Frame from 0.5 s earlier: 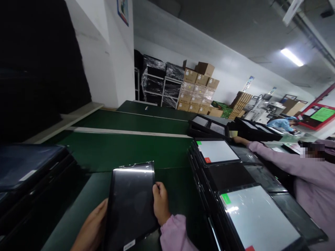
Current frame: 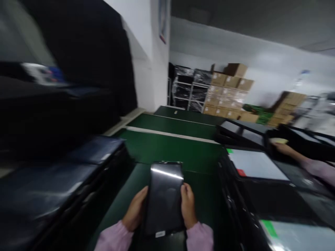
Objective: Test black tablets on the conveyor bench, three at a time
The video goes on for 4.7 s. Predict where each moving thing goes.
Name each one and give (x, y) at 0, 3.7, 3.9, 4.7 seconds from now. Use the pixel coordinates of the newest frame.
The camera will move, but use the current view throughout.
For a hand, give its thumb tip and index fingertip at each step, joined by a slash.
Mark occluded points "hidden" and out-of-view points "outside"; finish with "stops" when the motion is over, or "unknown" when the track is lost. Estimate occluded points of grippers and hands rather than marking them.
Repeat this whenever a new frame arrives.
black tablet: (164, 199) (161, 195) (163, 201) (133, 230)
right hand: (183, 185)/(180, 184) (182, 185)/(177, 187) (184, 185)/(179, 186) (152, 198)/(156, 194)

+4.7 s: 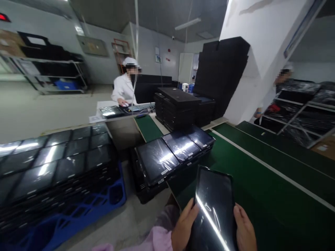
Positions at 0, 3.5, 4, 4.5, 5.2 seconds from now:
black tablet: (214, 213) (211, 191) stops
right hand: (236, 205)/(231, 203) outside outside outside outside

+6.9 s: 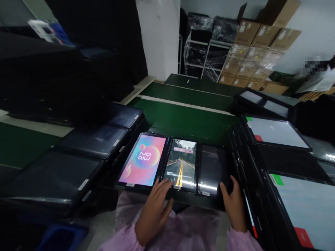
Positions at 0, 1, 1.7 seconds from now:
left hand: (170, 199)/(175, 182) (169, 202)/(175, 187) (167, 205)/(171, 188)
right hand: (223, 182)/(230, 175) (228, 192)/(233, 184) (224, 195)/(234, 184)

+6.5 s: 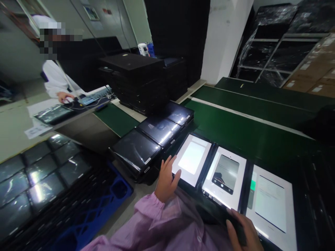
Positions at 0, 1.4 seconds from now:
left hand: (178, 170)/(177, 157) (181, 172)/(185, 166)

